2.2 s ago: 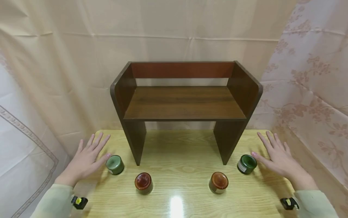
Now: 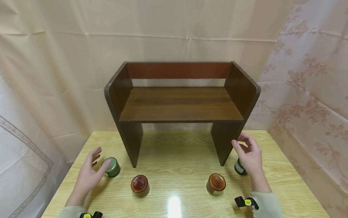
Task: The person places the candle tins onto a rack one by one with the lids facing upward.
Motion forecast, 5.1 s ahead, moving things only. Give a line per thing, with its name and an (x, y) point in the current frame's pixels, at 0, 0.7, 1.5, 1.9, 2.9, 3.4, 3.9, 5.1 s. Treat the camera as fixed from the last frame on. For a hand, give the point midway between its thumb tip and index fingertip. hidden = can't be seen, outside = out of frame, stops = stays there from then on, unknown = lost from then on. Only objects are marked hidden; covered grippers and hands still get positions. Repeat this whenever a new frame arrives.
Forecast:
green glass candle jar with black lid: (111, 167) (111, 167) (111, 167) (111, 167) (111, 167) (111, 167) (113, 164) (114, 160)
left hand: (106, 153) (109, 157) (113, 163) (113, 164) (114, 167) (115, 167) (117, 164) (118, 162)

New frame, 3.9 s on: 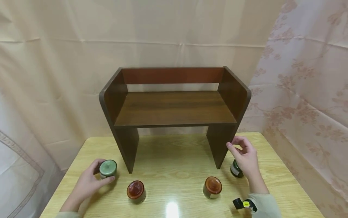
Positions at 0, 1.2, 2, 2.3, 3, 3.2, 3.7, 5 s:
green glass candle jar with black lid: (108, 170) (110, 165) (110, 162) (112, 159) (116, 156) (117, 157) (117, 156) (118, 152)
left hand: (113, 169) (114, 167) (113, 164) (117, 161) (121, 159) (121, 159) (121, 158) (122, 150)

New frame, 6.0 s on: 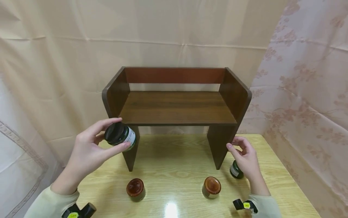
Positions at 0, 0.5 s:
green glass candle jar with black lid: (120, 136) (131, 121)
left hand: (125, 134) (137, 120)

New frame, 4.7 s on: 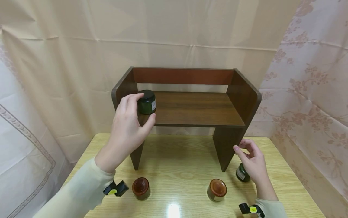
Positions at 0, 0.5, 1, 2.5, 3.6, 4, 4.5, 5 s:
left hand: (149, 105) (152, 129) (152, 154) (144, 178) (146, 186) (147, 185) (147, 188) (146, 189)

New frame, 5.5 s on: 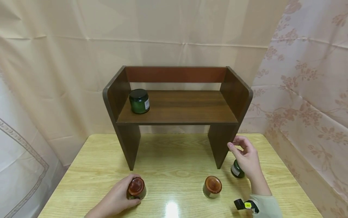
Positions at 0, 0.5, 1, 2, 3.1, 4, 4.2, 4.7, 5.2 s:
reddish amber candle jar with metal lid: (136, 188) (137, 188) (137, 187) (138, 187) (138, 185) (139, 180) stops
left hand: (142, 190) (142, 190) (142, 190) (143, 190) (143, 188) (144, 182) (143, 181) stops

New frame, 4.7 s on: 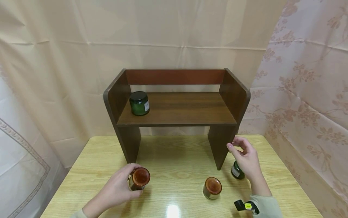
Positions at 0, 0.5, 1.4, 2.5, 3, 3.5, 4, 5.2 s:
reddish amber candle jar with metal lid: (139, 179) (139, 178) (139, 177) (138, 171) (138, 169) (137, 168) (137, 167) (138, 164)
left hand: (144, 180) (143, 180) (143, 179) (143, 174) (142, 172) (142, 170) (142, 170) (143, 167)

